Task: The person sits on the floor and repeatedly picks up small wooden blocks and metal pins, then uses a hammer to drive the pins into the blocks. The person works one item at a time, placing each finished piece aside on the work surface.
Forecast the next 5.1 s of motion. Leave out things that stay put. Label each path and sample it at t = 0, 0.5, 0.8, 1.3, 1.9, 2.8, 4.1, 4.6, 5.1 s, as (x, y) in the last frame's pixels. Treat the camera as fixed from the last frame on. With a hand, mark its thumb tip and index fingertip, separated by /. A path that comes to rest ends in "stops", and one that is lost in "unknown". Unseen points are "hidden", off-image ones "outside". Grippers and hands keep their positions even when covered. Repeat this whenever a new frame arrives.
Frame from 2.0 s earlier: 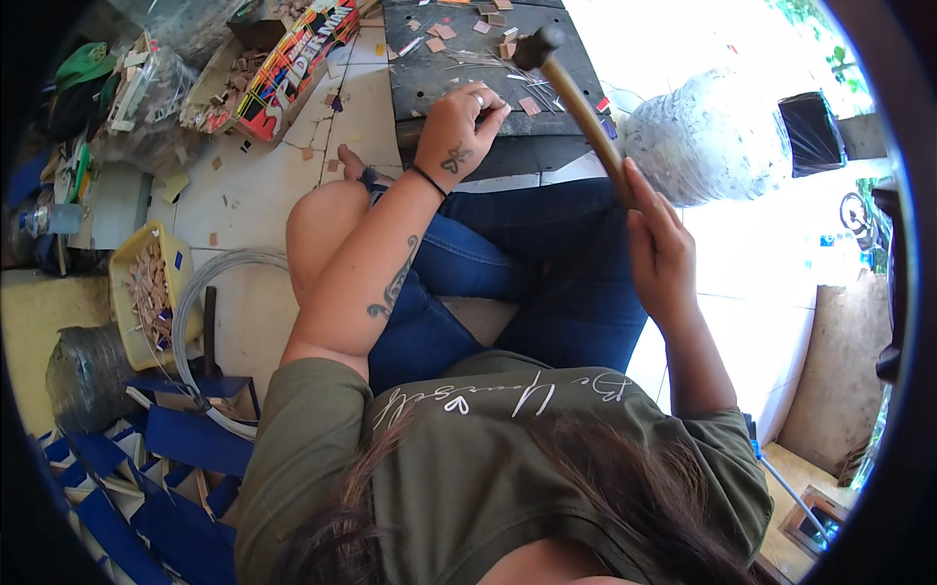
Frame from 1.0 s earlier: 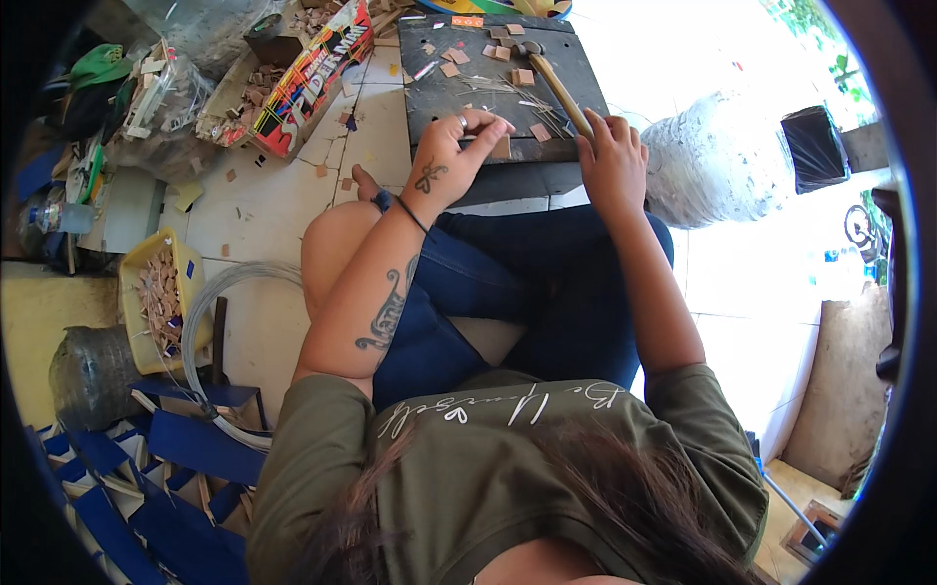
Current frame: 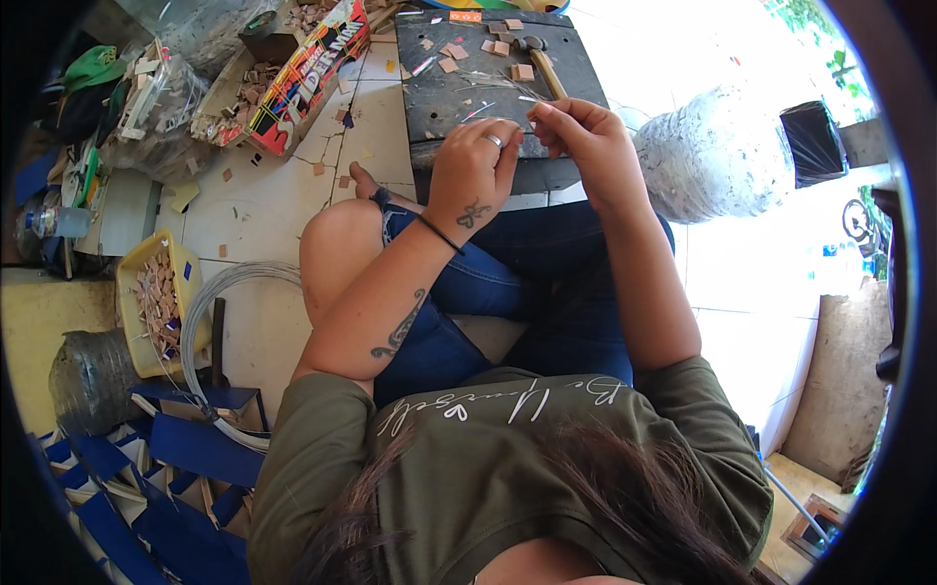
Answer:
hammer with wooden handle: (555, 83) (555, 83) (555, 83) (555, 83) (589, 101) (586, 164) (572, 168) (577, 175) (553, 179)
small square wooden block: (510, 144) (518, 143) (505, 135) (505, 124) hidden hidden (467, 139) stops
thin metal pin: (527, 99) (529, 102) (521, 109) (511, 115) hidden hidden hidden (491, 134) (489, 136)
left hand: (521, 136)/(516, 134) (523, 140)/(521, 135) (508, 143)/(508, 131) (515, 128)/(509, 127) (514, 130)/(508, 131) (511, 127)/(504, 127) (477, 147)/(478, 132) stops
right hand: (540, 106)/(528, 116) (535, 109)/(534, 118) (528, 110)/(535, 111) (516, 115)/(520, 110) (607, 150)/(599, 133) (623, 236)/(620, 188) (600, 236)/(594, 192) (605, 236)/(601, 195) (587, 233)/(579, 188)

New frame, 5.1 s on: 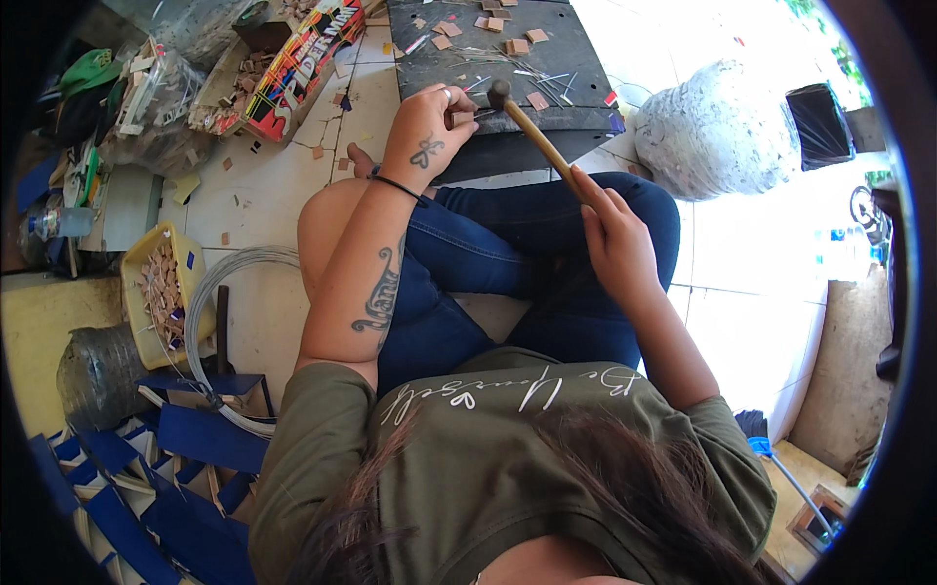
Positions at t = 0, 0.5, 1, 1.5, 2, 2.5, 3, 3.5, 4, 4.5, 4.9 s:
hammer with wooden handle: (549, 149) (554, 150) (608, 100) (628, 96) (649, 107) (627, 115) (623, 115) (576, 126) (581, 112) (582, 113) (570, 119)
left hand: (476, 127)/(470, 113) (475, 128)/(468, 112) (573, 216)/(571, 199) (528, 207)/(529, 205) (285, 96)/(274, 84) (467, 123)/(471, 112) (490, 99)/(485, 95) (497, 101)/(485, 106) stops
right hand: (588, 206)/(578, 161) (591, 202)/(585, 159) (630, 150)/(591, 125) (645, 142)/(610, 112) (659, 160)/(636, 133) (639, 172)/(619, 149) (633, 179)/(620, 154) (620, 216)/(614, 169) (627, 198)/(623, 143) (623, 198)/(620, 145) (616, 200)/(610, 148)

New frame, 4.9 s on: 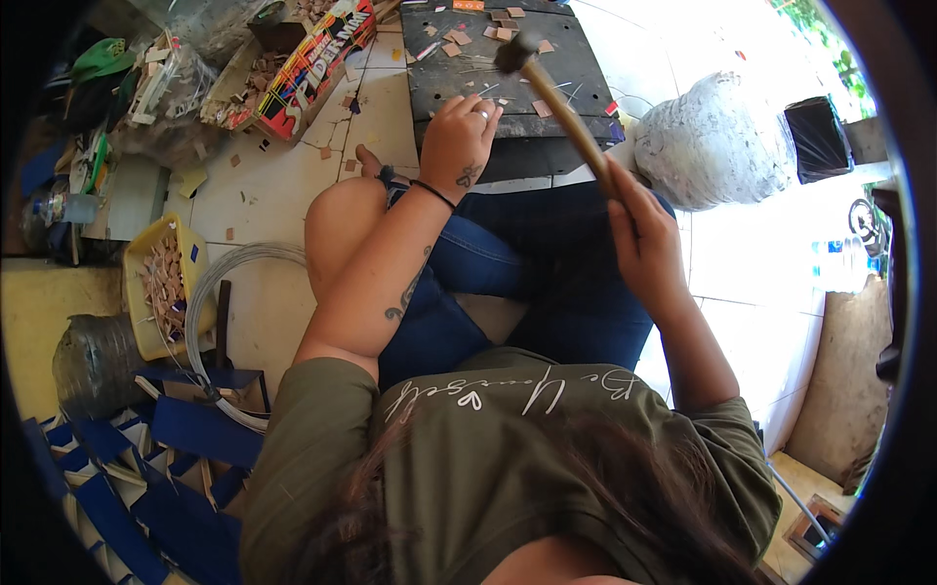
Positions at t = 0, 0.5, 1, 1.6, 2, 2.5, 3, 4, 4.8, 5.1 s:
hammer with wooden handle: (572, 124) (588, 87) (558, 106) (565, 147) (550, 155) (545, 156) (543, 150) (574, 52) stops
left hand: (500, 111)/(489, 115) (438, 89)/(434, 107) (450, 127)/(443, 115) (455, 139)/(452, 135) (452, 142)/(449, 136) (453, 146)/(453, 138) (452, 141)/(448, 134) (165, 203)/(138, 193) (529, 54)/(519, 40) (524, 64)/(525, 53)
right hand: (615, 203)/(610, 153) (613, 129)/(612, 104) (585, 174)/(585, 140) (582, 217)/(578, 185) (573, 224)/(567, 179) (567, 224)/(559, 176) (570, 215)/(563, 171) (534, 64)/(535, 63) (569, 82)/(571, 83) (576, 85)/(570, 80)

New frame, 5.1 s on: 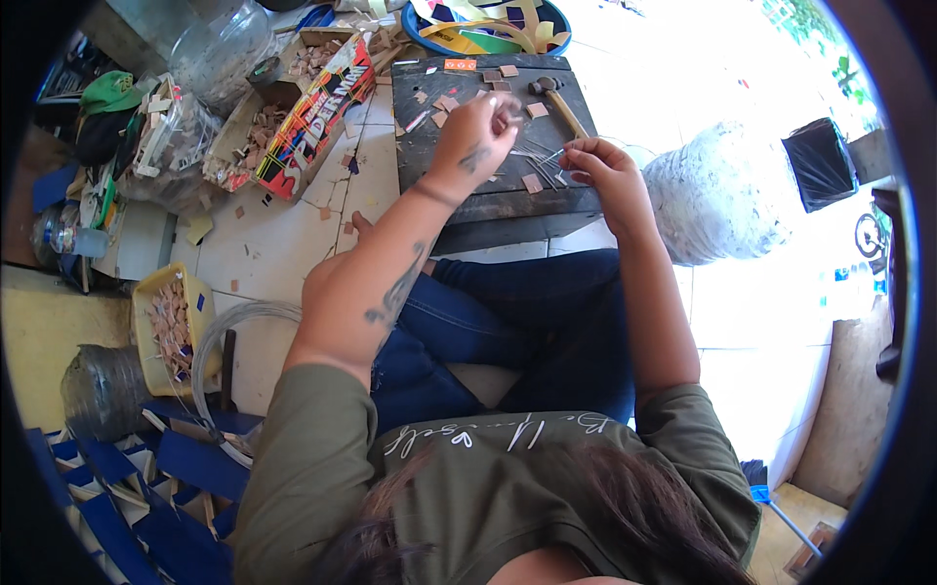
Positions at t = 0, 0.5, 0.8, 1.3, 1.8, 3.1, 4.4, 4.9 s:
hammer with wooden handle: (574, 124) (574, 124) (574, 124) (574, 124) (574, 124) (539, 232) (505, 271) (509, 268)
small square wooden block: (511, 114) (488, 194) (492, 193) (491, 193) (491, 186) hidden hidden hidden
thin metal pin: (555, 155) (508, 177) (502, 189) (497, 189) (499, 180) hidden hidden hidden
left hand: (516, 131)/(516, 119) (490, 199)/(486, 192) (492, 200)/(488, 193) (492, 200)/(488, 193) (499, 188)/(495, 183) (498, 187)/(490, 187) stops
right hand: (569, 154)/(563, 148) (508, 178)/(511, 173) (507, 181)/(514, 178) (503, 184)/(509, 180) (513, 175)/(521, 160) (611, 287)/(591, 239) (609, 286)/(592, 235) (615, 290)/(598, 241)

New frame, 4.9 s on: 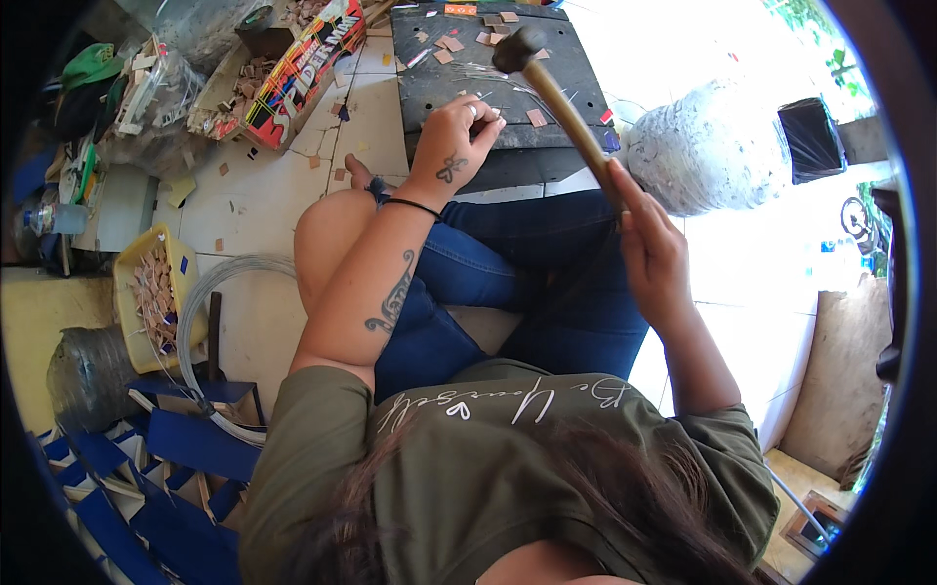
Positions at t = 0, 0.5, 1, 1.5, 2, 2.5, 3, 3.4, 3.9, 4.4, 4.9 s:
hammer with wooden handle: (574, 124) (575, 129) (586, 75) (566, 57) (566, 57) (566, 57) (566, 57) (566, 57) (566, 57) (579, 87) (579, 131)
small square wooden block: (509, 63) (509, 63) (509, 63) (509, 63) (501, 91) (491, 124) (494, 125) (492, 126) (490, 124) hidden hidden
thin metal pin: hidden hidden hidden hidden hidden (532, 94) (515, 112) (502, 119) (497, 117) hidden hidden
left hand: (501, 122)/(492, 123) (501, 123)/(492, 125) (362, 112)/(359, 111) (138, 249)/(126, 248) (504, 68)/(490, 50) (494, 131)/(492, 120) (496, 135)/(492, 124) (495, 134)/(491, 126) (498, 129)/(491, 123) (507, 118)/(495, 122) (505, 118)/(493, 121)
right hand: (628, 215)/(612, 163) (622, 214)/(607, 162) (601, 117)/(604, 102) (531, 94)/(535, 86) (557, 77)/(558, 72) (544, 99)/(545, 83) (521, 109)/(523, 105) (506, 113)/(512, 108) (502, 113)/(507, 107) (596, 116)/(613, 98) (615, 198)/(605, 162)

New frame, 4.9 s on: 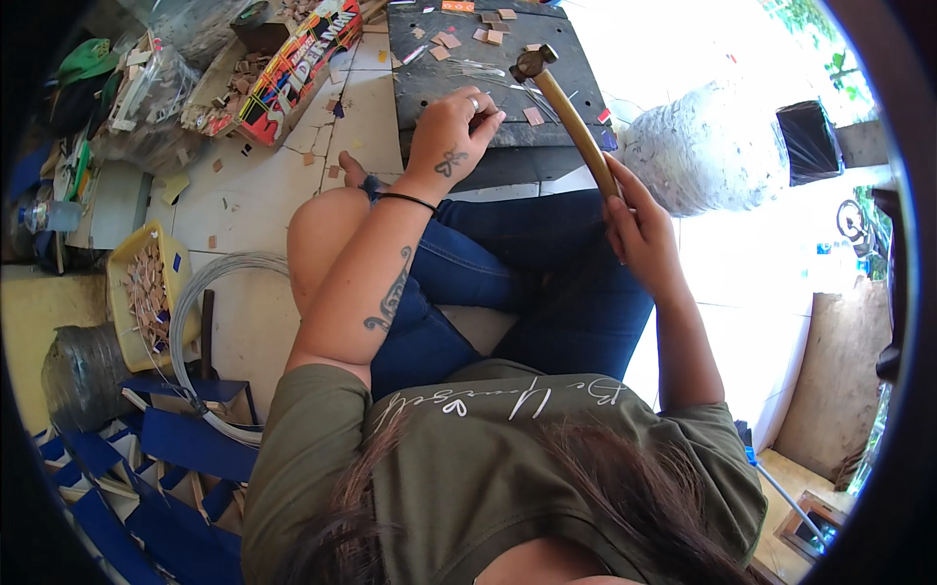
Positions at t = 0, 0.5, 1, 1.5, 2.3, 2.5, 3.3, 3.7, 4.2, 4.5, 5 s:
hammer with wooden handle: (577, 130) (579, 147) (579, 148) (610, 93) (561, 46) stops
small square wooden block: (493, 37) (493, 37) (493, 37) (493, 37) (493, 37) (493, 37) (473, 76) (484, 122) stops
thin metal pin: hidden hidden hidden hidden hidden hidden (521, 91) (518, 77) (498, 106) stops
left hand: (501, 116)/(489, 119) (499, 117)/(488, 121) (499, 119)/(488, 121) (494, 118)/(483, 118) (132, 224)/(115, 214) (279, 86)/(268, 59) (482, 88)/(481, 76) (483, 131)/(482, 121) stops
right hand: (612, 198)/(602, 162) (621, 220)/(615, 166) (620, 217)/(613, 167) (624, 151)/(625, 110) (540, 95)/(545, 92) (542, 86)/(545, 85) (534, 87)/(535, 86) (516, 102)/(511, 95) (503, 105)/(504, 94) stops

